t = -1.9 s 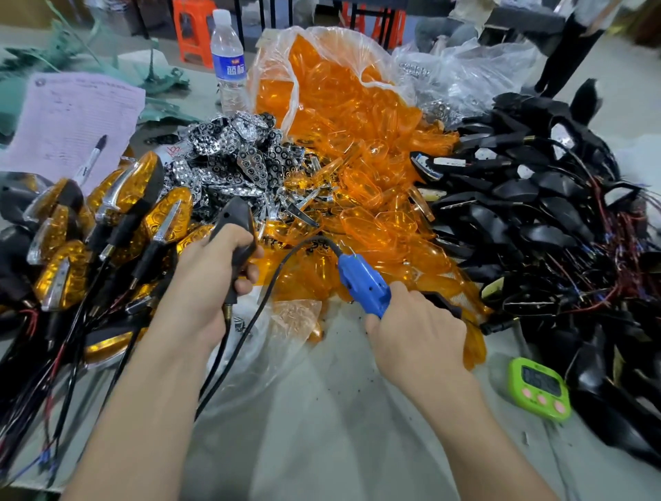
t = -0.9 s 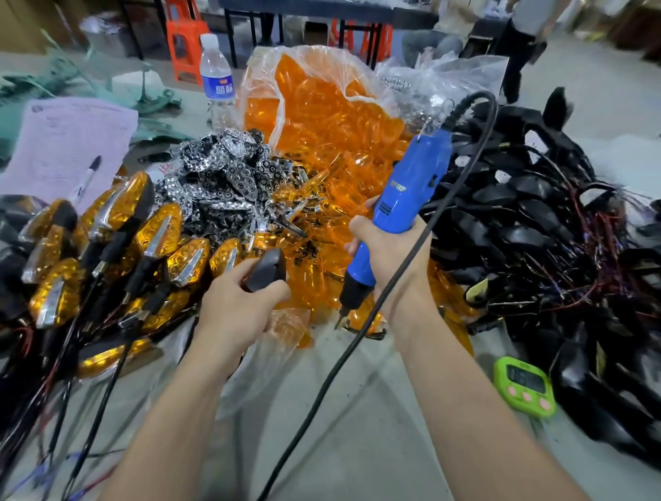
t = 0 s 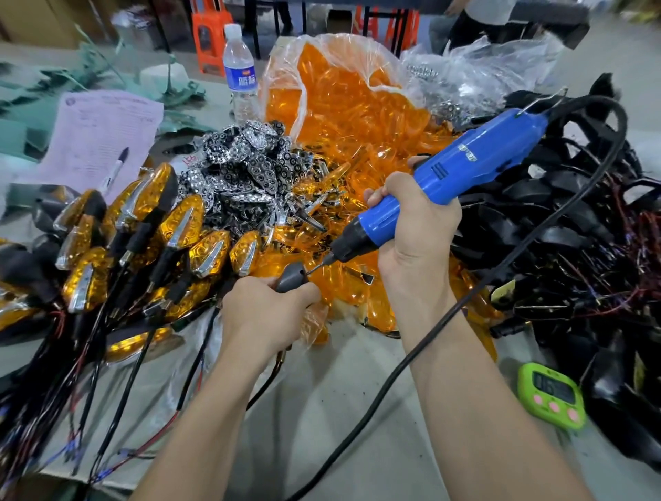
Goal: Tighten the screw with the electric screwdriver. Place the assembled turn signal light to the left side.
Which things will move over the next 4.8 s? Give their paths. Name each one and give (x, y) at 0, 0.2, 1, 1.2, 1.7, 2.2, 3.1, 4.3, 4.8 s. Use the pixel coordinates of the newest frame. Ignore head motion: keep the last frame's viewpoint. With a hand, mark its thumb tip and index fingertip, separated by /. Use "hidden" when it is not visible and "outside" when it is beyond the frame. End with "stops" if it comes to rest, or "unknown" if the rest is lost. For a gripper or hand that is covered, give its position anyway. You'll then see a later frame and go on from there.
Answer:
blue electric screwdriver: (438, 181) (441, 177) (407, 181) (389, 175) (399, 177) (402, 187) (415, 198) (371, 289) (367, 263)
assembled amber and black turn signal: (286, 281) (289, 281) (278, 276) (276, 280) (273, 279) (270, 278) (180, 225) (143, 188) (154, 199)
left hand: (316, 296)/(305, 308) (317, 295)/(306, 309) (307, 282)/(298, 298) (304, 287)/(291, 302) (300, 292)/(290, 293) (296, 291)/(284, 300) (214, 238)/(204, 227) (204, 200)/(189, 171) (264, 247)/(277, 227)
right hand: (383, 184)/(408, 169) (382, 183)/(409, 168) (339, 198)/(364, 179) (318, 207)/(340, 183) (331, 201)/(353, 178) (332, 210)/(353, 177) (370, 208)/(381, 190) (357, 295)/(395, 289) (287, 227)/(284, 227)

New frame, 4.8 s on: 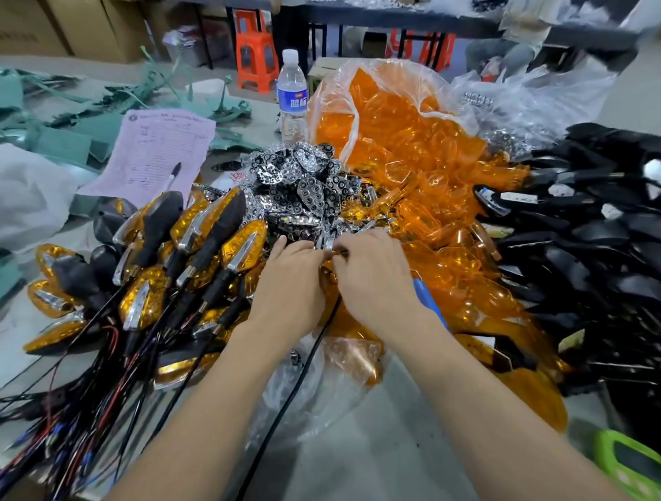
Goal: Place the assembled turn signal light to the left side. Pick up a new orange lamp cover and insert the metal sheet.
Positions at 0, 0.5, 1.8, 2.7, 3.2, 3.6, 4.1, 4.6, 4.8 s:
orange lamp cover: hidden (344, 234) (367, 289) (402, 306) (405, 302) (407, 310) (423, 308) (410, 352) (383, 382)
chrome trim strip: hidden (320, 227) (397, 304) (436, 317) (423, 329) (416, 322) (429, 319) (414, 361) (389, 380)
left hand: (313, 274)/(326, 253) (308, 218)/(330, 242) (362, 256)/(394, 276) (403, 284)/(423, 291) (420, 289)/(434, 306) (399, 288)/(423, 291) (424, 282)/(444, 285) (397, 311)/(404, 284) (372, 310)/(390, 296)
right hand: (339, 255)/(335, 255) (339, 247)/(322, 223) (403, 330)/(408, 297) (410, 343)/(433, 297) (407, 352)/(426, 303) (421, 336)/(429, 328) (432, 333)/(429, 319) (413, 379)/(419, 372) (410, 416)/(397, 399)

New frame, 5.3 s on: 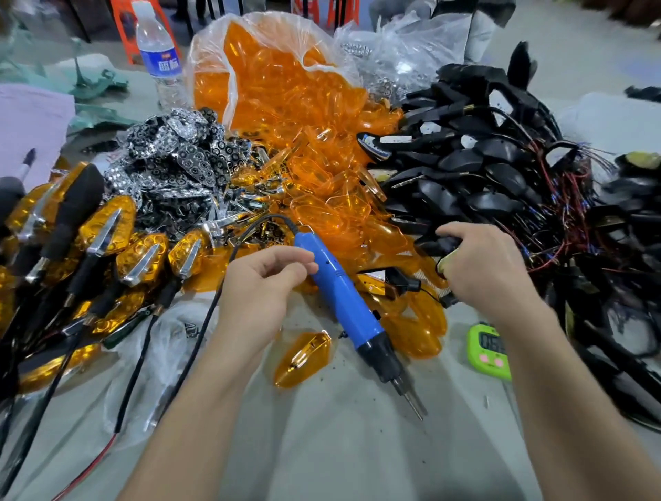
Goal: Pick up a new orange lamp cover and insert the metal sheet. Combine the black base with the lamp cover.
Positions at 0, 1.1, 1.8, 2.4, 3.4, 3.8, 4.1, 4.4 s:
black lamp base with cable: (444, 248) (369, 208) (304, 221) (303, 245) (218, 248) (215, 249) (224, 245) (234, 241)
chrome LED reflector board: hidden hidden hidden hidden hidden (193, 171) (237, 163) (281, 203)
left hand: (303, 268)/(317, 252) (368, 229)/(372, 171) (302, 213)/(320, 217) (304, 237)/(327, 223) (219, 239)/(234, 245) (217, 242)/(231, 241) (227, 237)/(239, 238) (237, 234)/(253, 238)
right hand: (459, 260)/(438, 234) (367, 200)/(384, 185) (307, 219)/(298, 223) (307, 217)/(298, 219) (196, 180)/(180, 189) (192, 176)/(188, 183) (239, 158)/(240, 164) (279, 189)/(273, 186)

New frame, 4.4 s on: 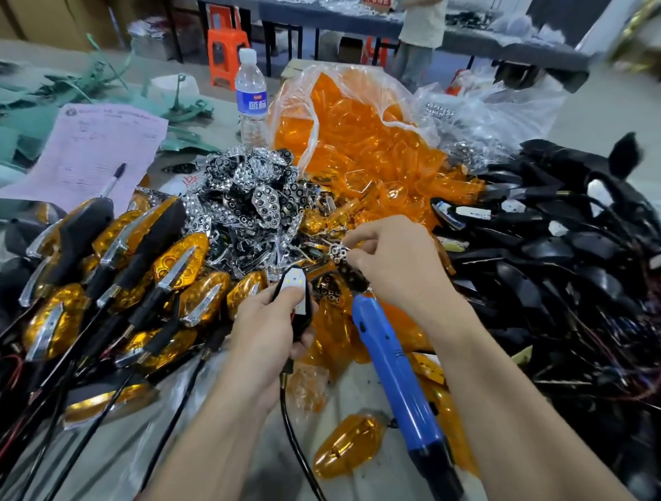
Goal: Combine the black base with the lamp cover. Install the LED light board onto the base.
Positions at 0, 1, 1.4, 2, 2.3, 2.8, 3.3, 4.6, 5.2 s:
black lamp base with cable: (294, 297) (353, 319) (356, 335) (371, 347) (369, 346) (341, 311) (332, 303) (332, 295) (337, 299)
chrome LED reflector board: (348, 264) (404, 319) (379, 325) (378, 331) (371, 331) (336, 290) (327, 283) (327, 281) (334, 285)
left hand: (299, 290)/(314, 297) (358, 308)/(384, 319) (352, 302)/(389, 339) (363, 299)/(394, 341) (368, 326)/(364, 302) (332, 284)/(354, 288) (324, 281)/(338, 271) (346, 285)/(330, 238) (359, 310)/(346, 250)
right hand: (350, 250)/(344, 246) (401, 330)/(409, 316) (384, 330)/(391, 332) (376, 330)/(388, 346) (370, 329)/(398, 356) (342, 386)/(343, 386) (348, 384)/(342, 402) (349, 375)/(347, 381) (344, 381)/(334, 399)

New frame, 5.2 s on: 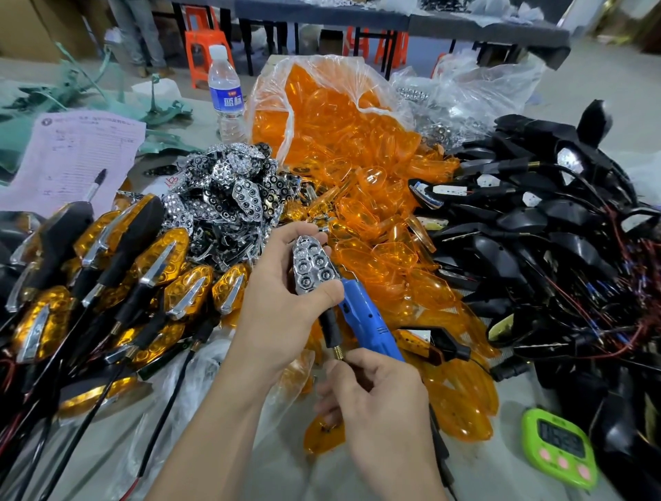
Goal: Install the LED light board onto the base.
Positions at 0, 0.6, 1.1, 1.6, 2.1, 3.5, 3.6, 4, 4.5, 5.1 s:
black lamp base with cable: (317, 281) (324, 282) (328, 283) (326, 281) (331, 278) (328, 288) (328, 289) (331, 301) (338, 301) (339, 303)
chrome LED reflector board: (313, 268) (322, 268) (325, 269) (322, 268) (328, 266) (323, 276) (323, 278) (329, 288) (335, 289) (335, 292)
left hand: (339, 290)/(321, 232) (325, 260)/(327, 223) (342, 297)/(332, 232) (343, 292)/(326, 232) (346, 293)/(334, 231) (311, 265)/(322, 228) (313, 268)/(322, 231) (324, 281)/(333, 236) (300, 246)/(344, 252) (325, 250)/(357, 262)
right hand: (330, 360)/(320, 376) (326, 357)/(346, 329) (326, 356)/(329, 343) (338, 361)/(325, 372) (331, 356)/(348, 329) (346, 359)/(335, 357) (341, 362)/(335, 357) (338, 296)/(331, 276) (338, 295)/(332, 283) (335, 299)/(336, 271)

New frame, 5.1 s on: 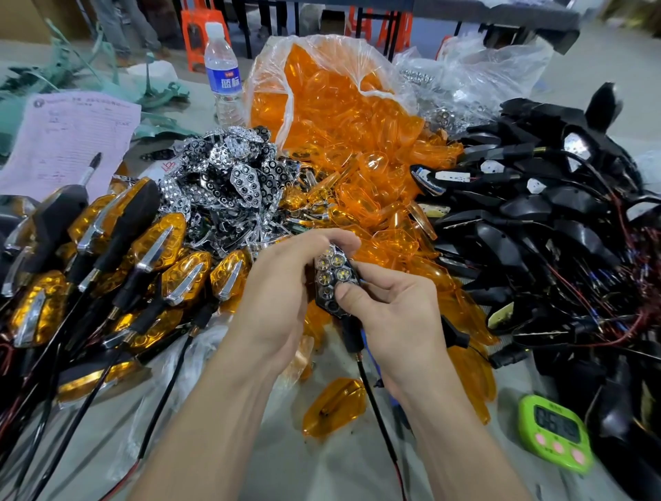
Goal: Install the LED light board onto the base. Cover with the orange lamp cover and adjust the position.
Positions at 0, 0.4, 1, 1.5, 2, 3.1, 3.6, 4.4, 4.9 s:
orange lamp cover: (335, 408) (335, 408) (335, 408) (335, 408) (332, 424) (309, 330) (305, 323) (319, 314) (306, 310)
chrome trim strip: (335, 406) (335, 406) (335, 406) (335, 406) (328, 433) (322, 328) (316, 326) (332, 320) (303, 314)
black lamp base with cable: (339, 290) (336, 292) (336, 290) (334, 293) (273, 321) (298, 318) (300, 317) (312, 315) (317, 310)
chrome LED reflector board: (335, 279) (332, 277) (331, 276) (330, 280) (272, 309) (289, 295) (301, 300) (316, 295) (312, 298)
left hand: (325, 236)/(357, 248) (325, 235)/(349, 257) (321, 242)/(358, 254) (324, 255)/(352, 256) (268, 282)/(289, 290) (294, 287)/(317, 286) (303, 287)/(320, 276) (315, 287)/(330, 271) (300, 267)/(324, 261)
right hand: (334, 287)/(336, 257) (326, 286)/(325, 263) (329, 265)/(320, 247) (331, 266)/(322, 251) (352, 385)/(315, 377) (308, 318)/(315, 267) (297, 318)/(317, 270) (313, 308)/(322, 267) (311, 312)/(308, 305)

